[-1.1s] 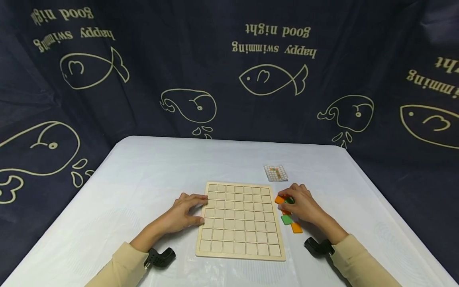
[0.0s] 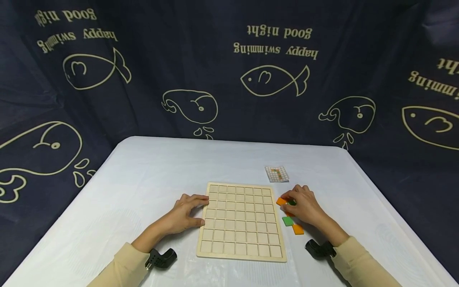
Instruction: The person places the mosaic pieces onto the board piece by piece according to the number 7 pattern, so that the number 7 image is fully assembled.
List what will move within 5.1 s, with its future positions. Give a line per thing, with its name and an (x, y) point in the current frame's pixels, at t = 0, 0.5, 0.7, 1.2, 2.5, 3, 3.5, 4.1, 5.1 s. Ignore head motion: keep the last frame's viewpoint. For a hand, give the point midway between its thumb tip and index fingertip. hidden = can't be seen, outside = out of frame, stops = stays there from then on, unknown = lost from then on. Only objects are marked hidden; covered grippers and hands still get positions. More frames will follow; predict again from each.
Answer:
orange square mosaic tile: (281, 202) (281, 203) (281, 203) (281, 203) (261, 201) (253, 200) (245, 200) (237, 197) (231, 195)
right hand: (283, 204) (284, 206) (284, 206) (285, 205) (264, 203) (256, 202) (248, 202) (240, 199) (233, 197)

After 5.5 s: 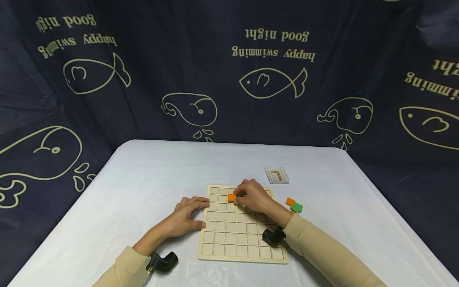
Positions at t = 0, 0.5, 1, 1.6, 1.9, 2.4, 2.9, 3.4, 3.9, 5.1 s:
right hand: (234, 200) (234, 201) (233, 201) (236, 197) (242, 195) (256, 195) (270, 199) (280, 208) (288, 217) (300, 211)

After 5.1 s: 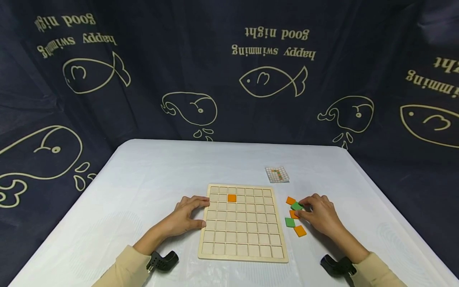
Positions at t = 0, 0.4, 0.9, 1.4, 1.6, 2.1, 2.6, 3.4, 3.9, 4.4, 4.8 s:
green square mosaic tile: (296, 206) (297, 206) (292, 204) (284, 200) (280, 199) (271, 195) (260, 193) (245, 193) (242, 194) (241, 197) (241, 199)
right hand: (300, 210) (301, 210) (296, 206) (288, 202) (284, 201) (275, 197) (263, 194) (247, 195) (244, 196) stops

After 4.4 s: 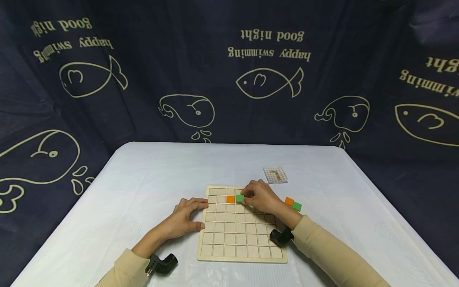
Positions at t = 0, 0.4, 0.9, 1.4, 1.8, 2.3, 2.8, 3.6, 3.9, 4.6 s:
right hand: (242, 199) (242, 201) (241, 202) (242, 202) (249, 201) (262, 203) (273, 208) (294, 225) (297, 231) (299, 234)

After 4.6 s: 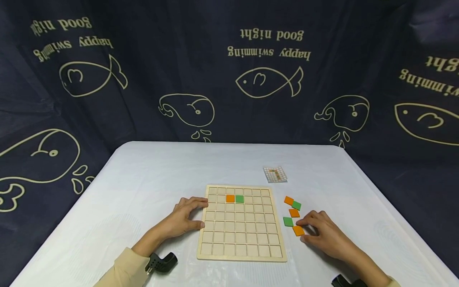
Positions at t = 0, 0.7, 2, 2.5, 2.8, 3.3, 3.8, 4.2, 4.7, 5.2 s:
orange square mosaic tile: (298, 230) (298, 231) (283, 221) (270, 211) (264, 205) (255, 199) (249, 196) stops
right hand: (299, 233) (301, 234) (286, 223) (273, 214) (267, 207) (258, 200) (251, 198) stops

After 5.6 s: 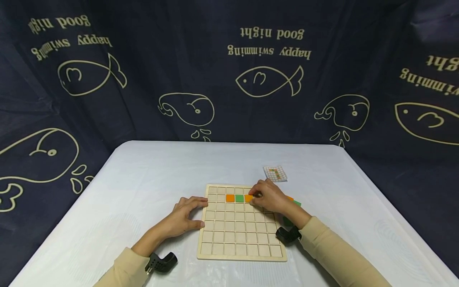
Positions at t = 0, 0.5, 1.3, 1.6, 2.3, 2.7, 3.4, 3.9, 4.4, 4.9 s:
right hand: (250, 201) (250, 201) (249, 201) (249, 200) (255, 198) (263, 198) (276, 206) (284, 216) (288, 222) (290, 223)

